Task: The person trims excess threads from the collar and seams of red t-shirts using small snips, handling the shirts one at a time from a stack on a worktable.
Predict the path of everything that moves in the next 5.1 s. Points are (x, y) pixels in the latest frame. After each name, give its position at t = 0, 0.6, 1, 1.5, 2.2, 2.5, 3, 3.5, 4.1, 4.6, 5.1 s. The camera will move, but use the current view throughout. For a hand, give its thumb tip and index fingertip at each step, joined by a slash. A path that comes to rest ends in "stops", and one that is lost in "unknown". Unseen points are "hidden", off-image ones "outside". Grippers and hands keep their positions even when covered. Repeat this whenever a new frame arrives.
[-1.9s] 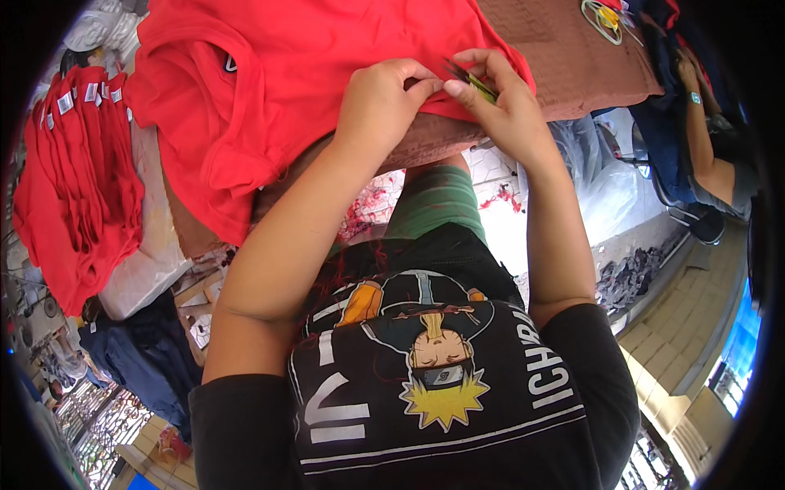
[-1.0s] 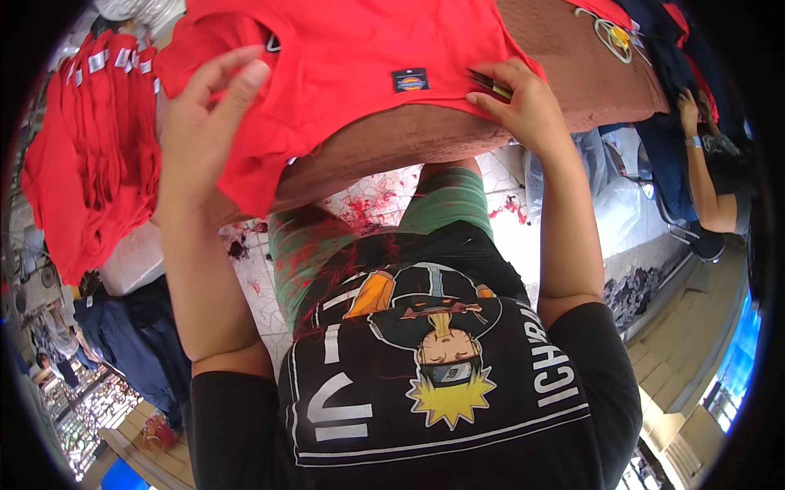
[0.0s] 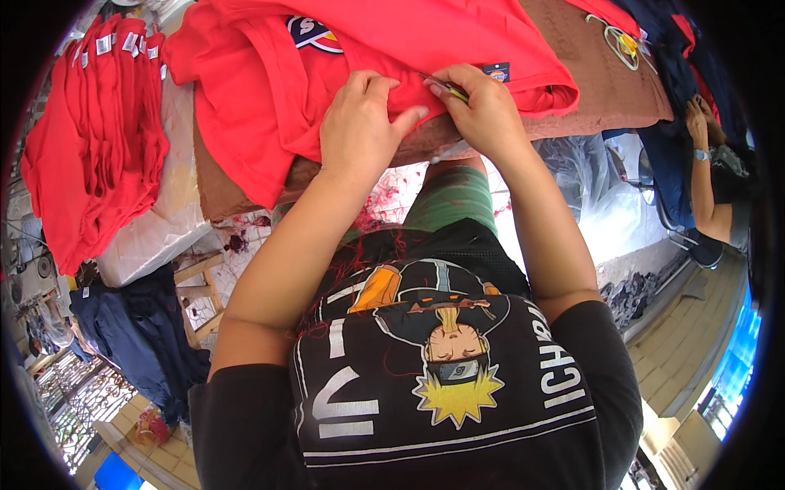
red t-shirt with logo: (356, 55) (360, 68) (356, 71) (357, 73) (351, 74) (352, 73) (351, 72) (357, 85) (352, 74) stops
yellow-green thread snips: (450, 91) (436, 123) (448, 107) (442, 101) (431, 132) (435, 126) (428, 123) (467, 102) (422, 111) (421, 117) (433, 111)
left hand: (399, 100)/(390, 86) (383, 137)/(383, 119) (399, 142)/(402, 106) (402, 125)/(400, 122) (403, 115)/(401, 116) (402, 115)/(401, 115) (393, 108)/(398, 105) (320, 190)/(330, 176) (384, 140)/(373, 91) (392, 123)/(390, 113) (378, 116)/(380, 115)
right hand: (438, 88)/(434, 78) (419, 124)/(422, 106) (424, 116)/(426, 111) (425, 107)/(432, 95) (429, 141)/(430, 123) (431, 133)/(436, 119) (421, 132)/(426, 116) (447, 113)/(447, 95) (408, 120)/(399, 110) (418, 122)/(406, 104) (419, 122)/(417, 106)

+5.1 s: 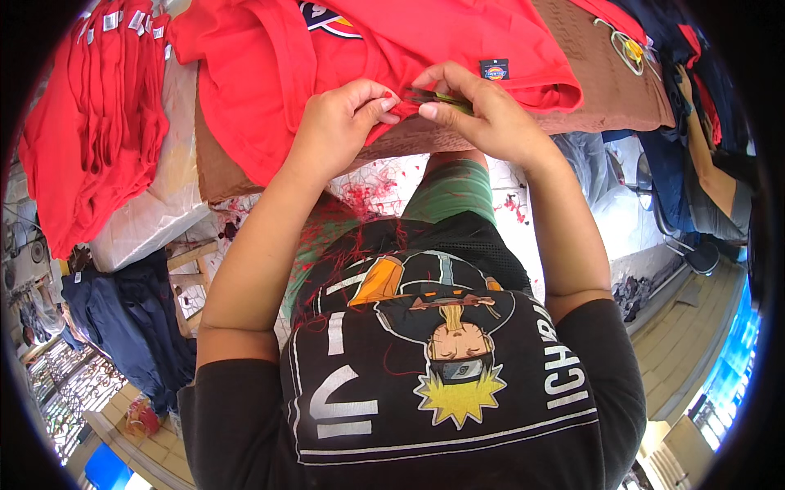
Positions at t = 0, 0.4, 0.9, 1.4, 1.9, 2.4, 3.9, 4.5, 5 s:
red t-shirt with logo: (362, 55) (357, 56) (357, 54) (358, 62) (359, 58) (355, 56) (339, 71) (313, 6) (360, 11)
yellow-green thread snips: (442, 99) (437, 103) (425, 101) (465, 75) (409, 109) (408, 104) (461, 60) (475, 55) (472, 49)
left hand: (386, 102)/(387, 102) (385, 98)/(392, 97) (392, 99)/(393, 97) (293, 108)/(309, 101) (360, 115)/(360, 86) (365, 111)/(363, 96) (122, 108)/(188, 95) (343, 62)/(346, 50) (364, 67)/(368, 64)
right hand: (427, 109)/(426, 94) (425, 109)/(422, 99) (417, 108)/(417, 94) (443, 81)/(435, 66) (390, 115)/(395, 106) (393, 109)/(399, 109) (448, 70)/(449, 56) (425, 63)/(424, 65) (429, 50)/(436, 66)

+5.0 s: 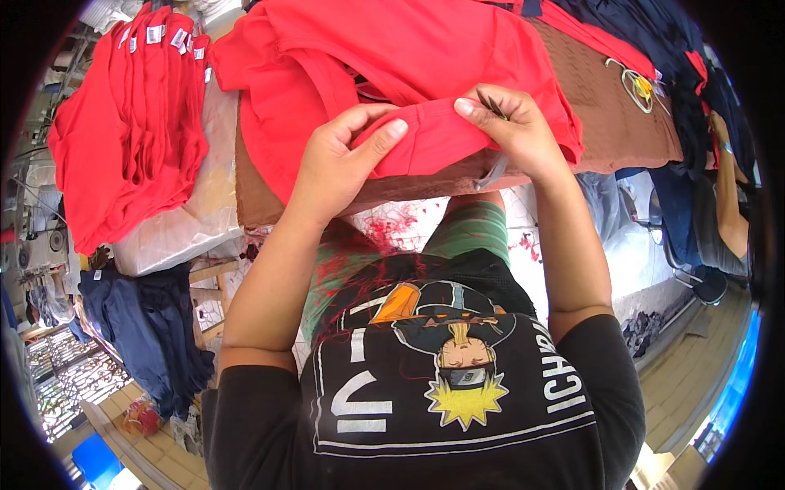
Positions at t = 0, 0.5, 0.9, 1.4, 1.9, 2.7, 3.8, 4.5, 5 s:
red t-shirt with logo: (399, 71) (403, 73) (402, 70) (434, 61) (436, 86) (408, 97) (398, 113) (396, 113) (386, 110)
yellow-green thread snips: (493, 107) (466, 123) (486, 149) (682, 124) (566, 121) (524, 134) (483, 183) (478, 155) (477, 169)
left hand: (399, 122)/(402, 116) (410, 125)/(418, 119) (424, 147)/(429, 148) (248, 5)/outside (374, 92)/(384, 71) (453, 154)/(459, 144) (424, 175)/(431, 160) (434, 168)/(433, 164) (442, 157)/(440, 159)
right hand: (455, 107)/(461, 121) (457, 136)/(455, 108) (459, 156)/(452, 127) (655, 98)/(663, 81) (545, 109)/(542, 96) (479, 123)/(472, 117) (455, 185)/(458, 179) (454, 164)/(459, 154) (472, 178)/(467, 163)

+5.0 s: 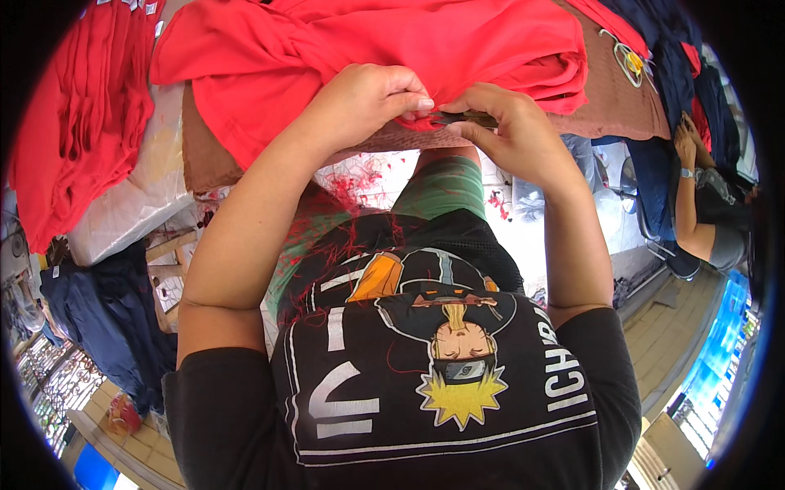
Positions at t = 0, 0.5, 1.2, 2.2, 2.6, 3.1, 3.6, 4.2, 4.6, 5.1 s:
red t-shirt with logo: (362, 47) (359, 44) (359, 41) (380, 5) (384, 22) (386, 16) (389, 11) (386, 8) (386, 6) (421, 38)
yellow-green thread snips: (464, 118) (464, 115) (463, 108) (501, 71) (519, 30) (520, 87) (518, 85) (530, 64) (512, 90) (577, 67)
left hand: (425, 103)/(421, 105) (424, 98)/(420, 98) (411, 95)/(410, 95) (413, 53)/(407, 32) (415, 95)/(444, 72) (439, 87)/(440, 54) (451, 85)/(452, 58) (440, 66)/(437, 68) (444, 60)/(444, 65) (306, 125)/(300, 117)
right hand: (458, 128)/(452, 111) (457, 124)/(452, 108) (459, 116)/(457, 96) (473, 69)/(471, 53) (484, 21)/(475, 11) (462, 78)/(472, 60) (471, 74)/(482, 58) (507, 82)/(519, 43) (499, 102)/(502, 77) (552, 72)/(551, 44)

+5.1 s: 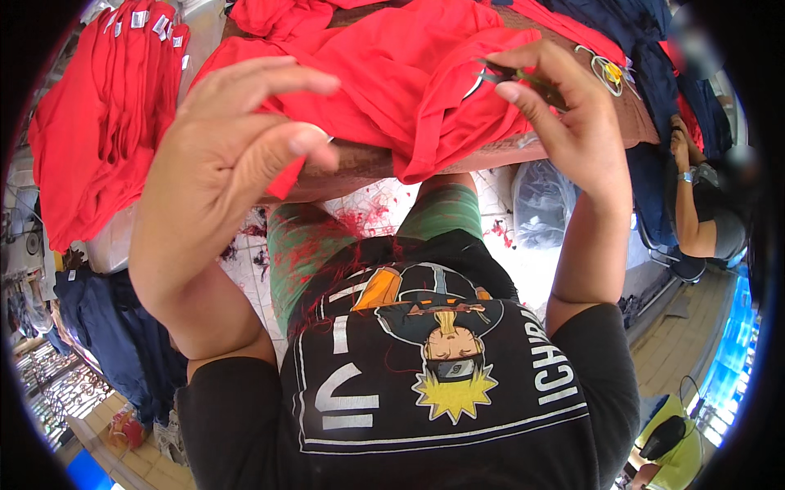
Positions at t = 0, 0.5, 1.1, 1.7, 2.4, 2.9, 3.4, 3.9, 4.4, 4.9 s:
red t-shirt with logo: (386, 76) (386, 77) (378, 71) (383, 54) (388, 52) (374, 54) (361, 92) (361, 92) (361, 92) (352, 92)
yellow-green thread snips: (521, 78) (498, 133) (540, 93) (474, 113) (458, 122) (445, 115) (470, 110) (530, 167) (591, 250) (433, 118)
left hand: (311, 140)/(307, 137) (362, 127)/(363, 110) (389, 112)/(394, 100) (404, 79)/(410, 81) (393, 92)/(398, 84) (382, 86)/(394, 86) (263, 124)/(334, 139) (327, 158)/(321, 151) (286, 264)/(279, 257) (320, 168)/(312, 150)
right hand: (501, 87)/(498, 64) (468, 135)/(458, 105) (487, 83)/(487, 60) (458, 123)/(464, 104) (447, 137)/(452, 114) (439, 125)/(436, 103) (452, 134)/(455, 106) (615, 414)/(603, 434) (540, 292)/(530, 254) (413, 124)/(409, 108)

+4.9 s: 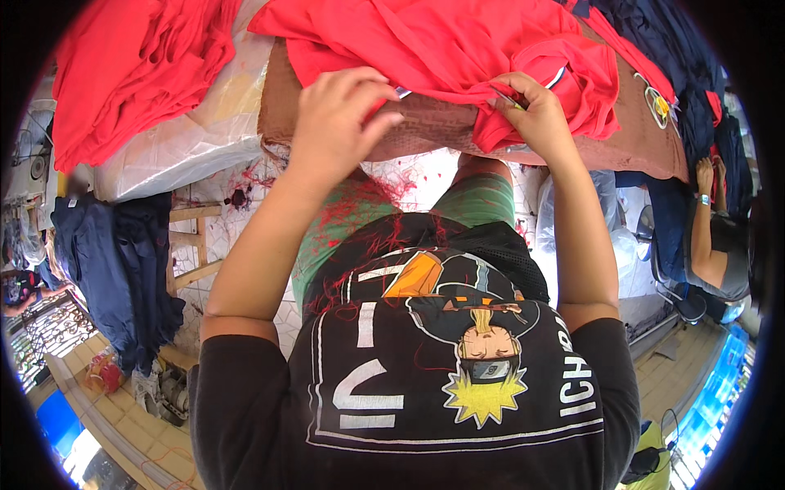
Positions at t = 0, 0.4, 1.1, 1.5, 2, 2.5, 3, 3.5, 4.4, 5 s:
red t-shirt with logo: (442, 51) (444, 48) (428, 35) (425, 21) (420, 27) (434, 29) (436, 36) (432, 42) (452, 6) (468, 20)
yellow-green thread snips: (510, 99) (508, 92) (561, 56) (435, 54) (430, 86) (436, 100) (460, 99) (465, 80) (658, 88) (589, 109)
left hand: (392, 117)/(389, 96) (425, 119)/(421, 113) (351, 76)/(358, 72) (365, 89)/(370, 83) (399, 90)/(390, 65) (405, 101)/(403, 87) (396, 93)/(400, 93) (328, 66)/(335, 86) outside (540, 66)/(523, 52)
right hand: (490, 100)/(488, 84) (485, 95)/(485, 81) (520, 32)/(525, 17) (396, 61)/(395, 56) (424, 89)/(412, 71) (424, 105)/(420, 81) (445, 110)/(448, 89) (460, 93)/(464, 75) (644, 75)/(647, 70) (578, 97)/(589, 100)

